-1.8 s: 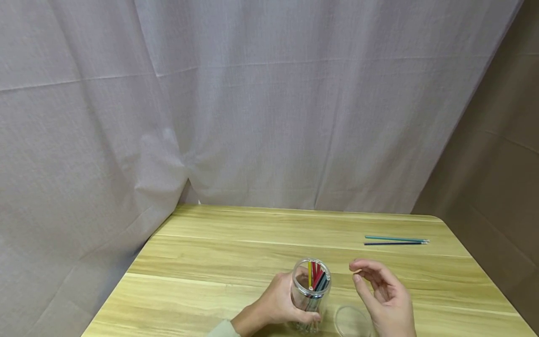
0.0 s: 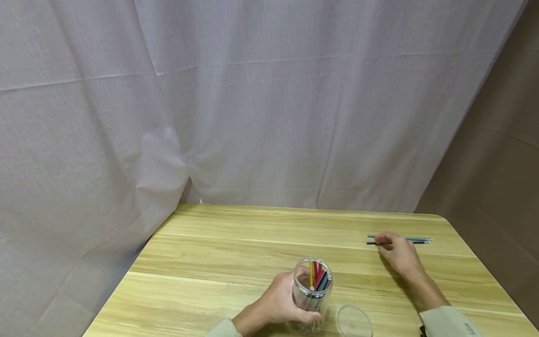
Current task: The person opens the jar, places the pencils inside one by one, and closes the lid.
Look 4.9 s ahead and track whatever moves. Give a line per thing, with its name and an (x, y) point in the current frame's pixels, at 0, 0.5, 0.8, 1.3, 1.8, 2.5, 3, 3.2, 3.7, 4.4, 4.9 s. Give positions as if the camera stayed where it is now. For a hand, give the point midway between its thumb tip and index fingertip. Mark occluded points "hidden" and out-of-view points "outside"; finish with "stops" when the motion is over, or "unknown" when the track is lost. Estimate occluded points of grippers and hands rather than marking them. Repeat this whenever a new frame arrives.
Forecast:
dark blue pencil: (398, 243) (399, 244) (401, 250) (399, 258) (394, 261) (369, 250) (364, 253) (361, 252) (357, 245) (371, 243) (376, 261)
right hand: (383, 242) (382, 242) (380, 245) (373, 248) (368, 249) (361, 237) (368, 230) (371, 228) (381, 226) (411, 234) (427, 259)

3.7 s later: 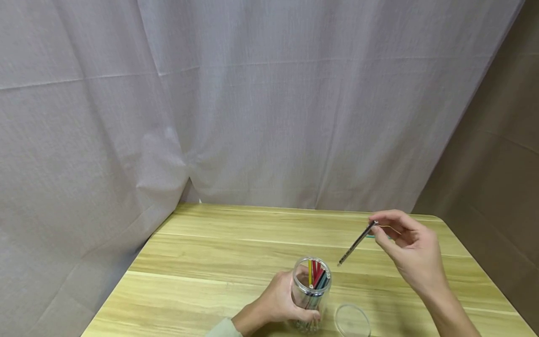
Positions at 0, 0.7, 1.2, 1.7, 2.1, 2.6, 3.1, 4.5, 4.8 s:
dark blue pencil: (356, 243) (370, 241) (375, 257) (335, 267) (319, 270) (316, 278) hidden hidden hidden
right hand: (380, 225) (408, 232) (424, 255) (370, 260) (346, 262) (333, 271) (335, 275) (394, 215) (388, 225)

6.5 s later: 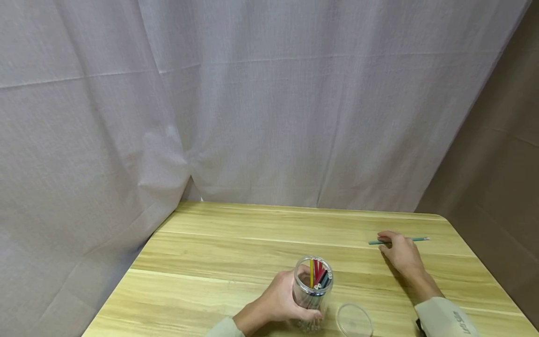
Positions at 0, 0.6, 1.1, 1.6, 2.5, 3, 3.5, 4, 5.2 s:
teal pencil: (400, 241) (404, 249) (404, 261) (391, 259) (373, 260) (359, 260) (343, 253) (343, 248) (361, 238)
right hand: (387, 238) (377, 247) (371, 249) (363, 243) (353, 236) (354, 234) (358, 229) (364, 224) (409, 221)

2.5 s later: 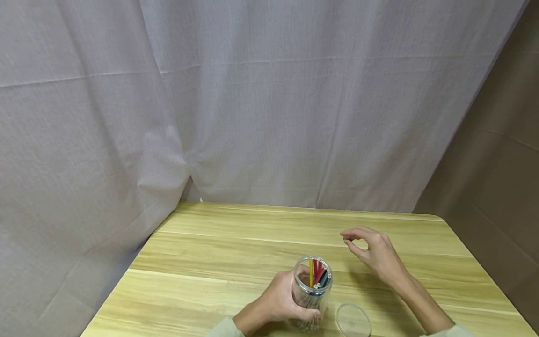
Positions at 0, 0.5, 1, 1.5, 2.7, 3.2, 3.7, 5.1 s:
teal pencil: (371, 259) (358, 259) (342, 252) (342, 246) (360, 234) (360, 244) (331, 261) hidden
right hand: (352, 236) (353, 234) (357, 229) (363, 224) (407, 220) (414, 231) (374, 245) (347, 281)

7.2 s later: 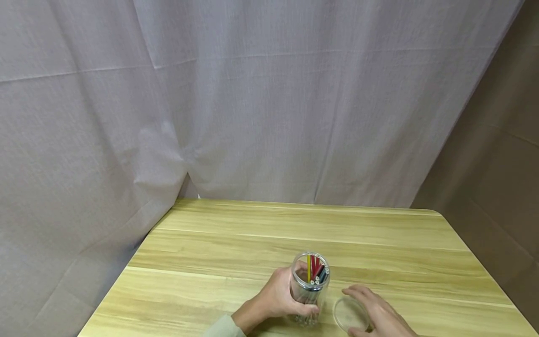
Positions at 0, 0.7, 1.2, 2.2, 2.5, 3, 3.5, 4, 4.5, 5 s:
translucent round plastic lid: (351, 315) (350, 316) (351, 317) (359, 290) (358, 276) (348, 258) (335, 255) (321, 261) (313, 265) (310, 267)
right hand: (352, 308) (348, 313) (352, 314) (359, 287) (361, 273) (351, 258) (337, 254) (324, 262) (316, 267) (313, 269)

